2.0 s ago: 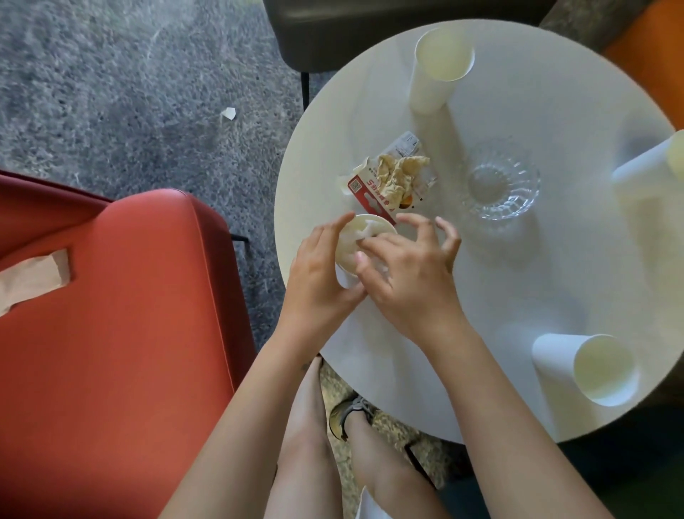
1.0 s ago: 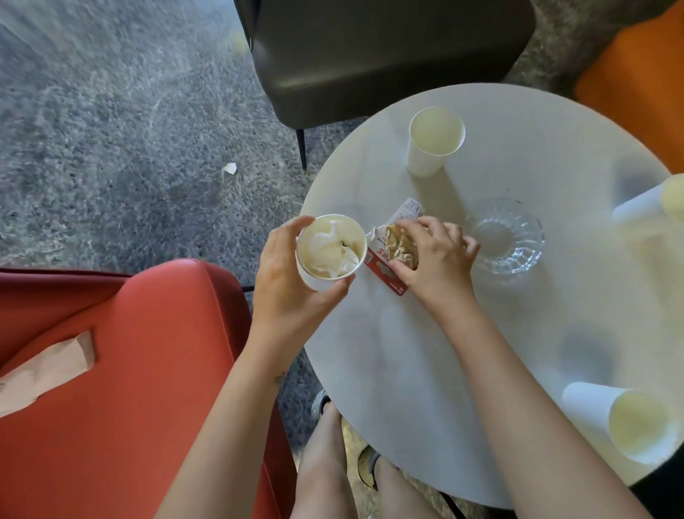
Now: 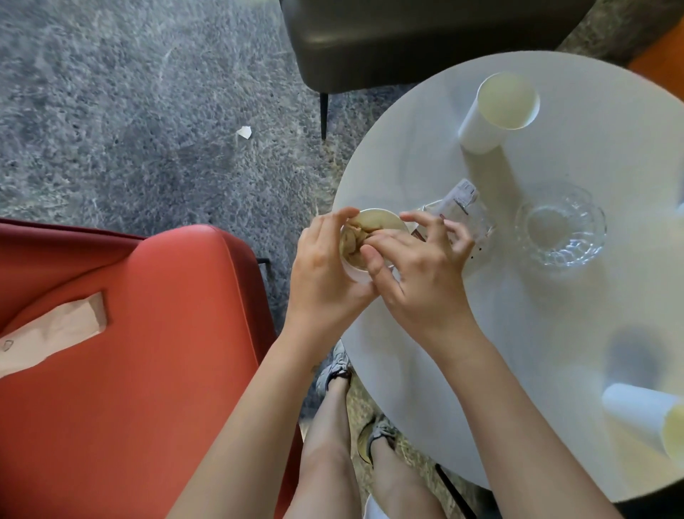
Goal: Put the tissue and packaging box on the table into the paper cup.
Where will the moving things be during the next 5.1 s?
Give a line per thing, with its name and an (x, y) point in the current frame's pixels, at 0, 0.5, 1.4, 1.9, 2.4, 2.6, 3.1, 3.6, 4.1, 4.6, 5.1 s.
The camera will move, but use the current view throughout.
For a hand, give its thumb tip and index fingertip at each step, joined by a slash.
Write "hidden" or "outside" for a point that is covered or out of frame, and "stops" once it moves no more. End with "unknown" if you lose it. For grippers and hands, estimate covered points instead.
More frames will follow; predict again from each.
white paper cup with trash: (372, 238) (390, 271) outside outside outside outside outside outside (68, 363) outside (569, 380)
crumpled brown tissue: (356, 242) (385, 277) outside outside (0, 428) outside outside outside (65, 365) hidden hidden
white paper wrapper: (51, 333) (51, 333) (51, 333) (51, 333) (47, 348) (43, 359) outside outside (175, 271) outside (581, 354)
left hand: (378, 258)/(358, 214) (420, 296)/(377, 240) outside outside (13, 416)/outside (13, 419)/outside outside outside (126, 418)/(4, 301) outside (589, 414)/(581, 342)
right hand: (368, 238)/(361, 248) (415, 289)/(394, 261) outside (19, 357)/outside (71, 346)/(39, 318) (60, 342)/(39, 334) outside outside (107, 266)/(34, 176) outside (612, 412)/(578, 384)

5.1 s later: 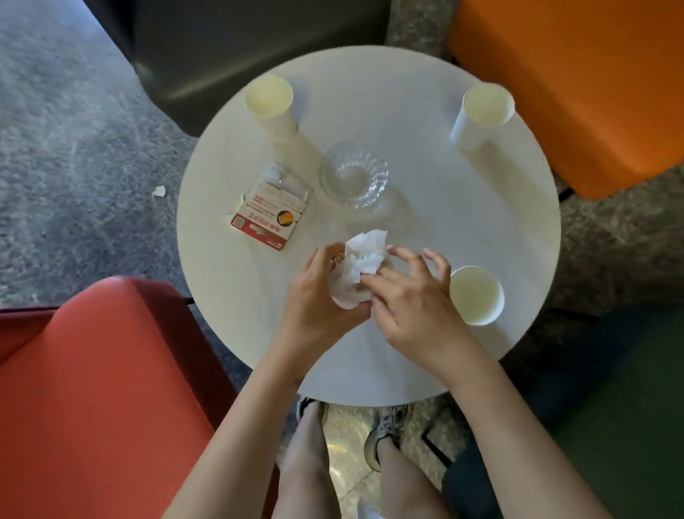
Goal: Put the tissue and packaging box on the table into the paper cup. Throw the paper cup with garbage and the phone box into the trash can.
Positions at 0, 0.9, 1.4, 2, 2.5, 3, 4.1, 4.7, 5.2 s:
white paper cup with trash: (351, 284) (340, 249) (342, 252) (447, 243) (483, 287) (441, 199) (384, 74) (218, 38) (248, 74)
white paper wrapper: (360, 262) (334, 251) (338, 247) (446, 245) (483, 291) (440, 204) (382, 77) (218, 45) (248, 78)
empty white paper cup: (474, 295) (474, 295) (474, 295) (476, 302) (502, 321) (472, 217) hidden hidden hidden
empty white paper cup: (482, 114) (482, 114) (482, 114) (482, 114) (482, 114) (482, 114) (403, 101) hidden hidden
left hand: (374, 305)/(349, 252) (349, 274)/(333, 227) (346, 275)/(342, 229) (457, 277)/(442, 212) (491, 322)/(480, 259) (466, 227)/(431, 170) (397, 102)/(371, 48) (248, 52)/(194, 16) (270, 97)/(223, 47)
right hand: (375, 295)/(359, 285) (334, 266)/(338, 261) (344, 260)/(341, 258) (438, 318)/(510, 269) (454, 315)/(499, 271) (465, 242)/(502, 177) (364, 112)/(400, 75) (258, 129)/(289, 70) (234, 108)/(267, 71)

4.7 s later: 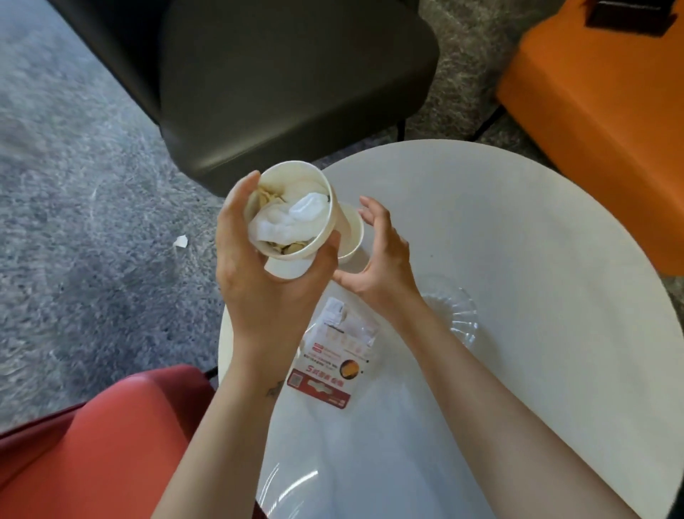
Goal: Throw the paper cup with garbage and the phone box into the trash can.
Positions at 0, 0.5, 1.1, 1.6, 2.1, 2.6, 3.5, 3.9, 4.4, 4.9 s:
white paper cup with trash: (291, 211) (323, 238) (493, 289) outside hidden hidden hidden outside outside outside
white paper wrapper: (291, 217) (322, 242) (489, 294) outside hidden hidden hidden outside outside outside
empty white paper cup: (348, 235) (354, 273) hidden hidden hidden hidden hidden hidden hidden hidden
left hand: (331, 230)/(259, 182) (349, 265)/(292, 206) (534, 329)/(474, 241) outside unknown
right hand: (320, 268)/(357, 196) (301, 274)/(340, 218) (464, 333)/(522, 263) outside unknown

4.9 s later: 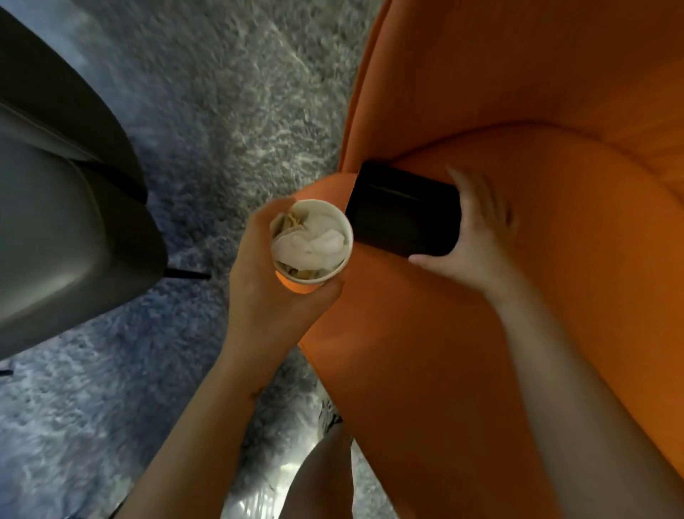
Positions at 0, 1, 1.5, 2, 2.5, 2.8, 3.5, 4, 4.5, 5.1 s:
white paper cup with trash: (311, 243) hidden hidden hidden hidden hidden outside outside outside outside
white paper wrapper: (310, 246) hidden hidden hidden hidden hidden outside outside outside outside
black plastic phone box tray: (404, 211) hidden hidden hidden outside outside outside outside outside outside

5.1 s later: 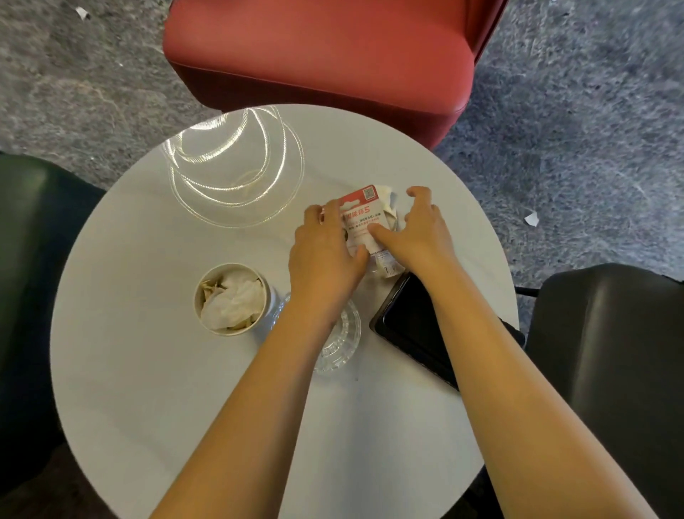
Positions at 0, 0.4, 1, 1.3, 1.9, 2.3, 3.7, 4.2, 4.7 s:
red and white packaging box: (364, 222) (369, 218) (463, 319) (445, 341) (455, 341) (448, 336) outside hidden hidden
black plastic phone box tray: (427, 330) (427, 330) (427, 330) (427, 330) (427, 330) (424, 322) (657, 331) hidden hidden
left hand: (363, 237)/(343, 200) (369, 237)/(350, 197) (413, 314)/(395, 258) (431, 366)/(415, 296) (374, 321)/(347, 265) (288, 321)/(218, 280) unknown
right hand: (367, 223)/(405, 186) (363, 222)/(387, 193) (467, 314)/(472, 267) (453, 338)/(452, 300) (458, 344)/(480, 286) (427, 391)/(470, 292) (672, 485)/outside unknown

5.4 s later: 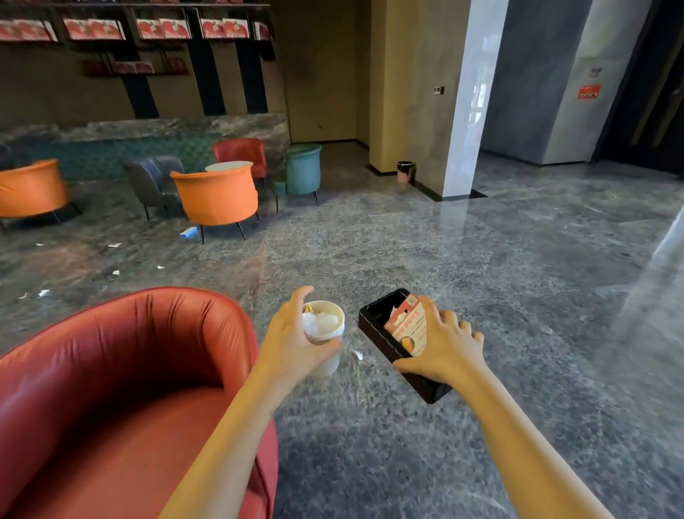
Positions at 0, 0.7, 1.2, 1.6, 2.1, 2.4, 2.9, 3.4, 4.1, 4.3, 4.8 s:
white paper cup with trash: (322, 329) (373, 196) (378, 158) (386, 138) (393, 127) (393, 128) (401, 124) (394, 121) (400, 119) (402, 118) (407, 122)
white paper wrapper: (320, 323) (372, 195) (377, 157) (385, 137) (393, 126) (393, 127) (401, 124) (394, 121) (400, 118) (402, 117) (407, 122)
red and white packaging box: (407, 324) (415, 211) (405, 168) (405, 147) (408, 135) (406, 133) (413, 129) (406, 123) (410, 123) stops
black plastic phone box tray: (400, 339) (411, 217) (403, 171) (402, 150) (406, 137) (404, 135) (411, 131) (405, 124) (409, 124) stops
left hand: (342, 336)/(315, 285) (381, 204)/(367, 181) (383, 163)/(373, 149) (390, 143)/(383, 132) (396, 131)/(391, 122) (395, 131)/(390, 124) (403, 127)/(400, 122) (395, 124)/(392, 120) (401, 121)/(400, 118) (403, 120)/(402, 117) (407, 125)/(409, 121)
right hand: (393, 358)/(423, 291) (406, 221)/(421, 196) (400, 174)/(408, 157) (400, 152)/(408, 138) (404, 138)/(410, 128) (403, 137)/(407, 127) (410, 132)/(415, 124) (404, 125)/(408, 119) (407, 124)/(412, 120) (407, 124)/(413, 120) (410, 127)/(416, 125)

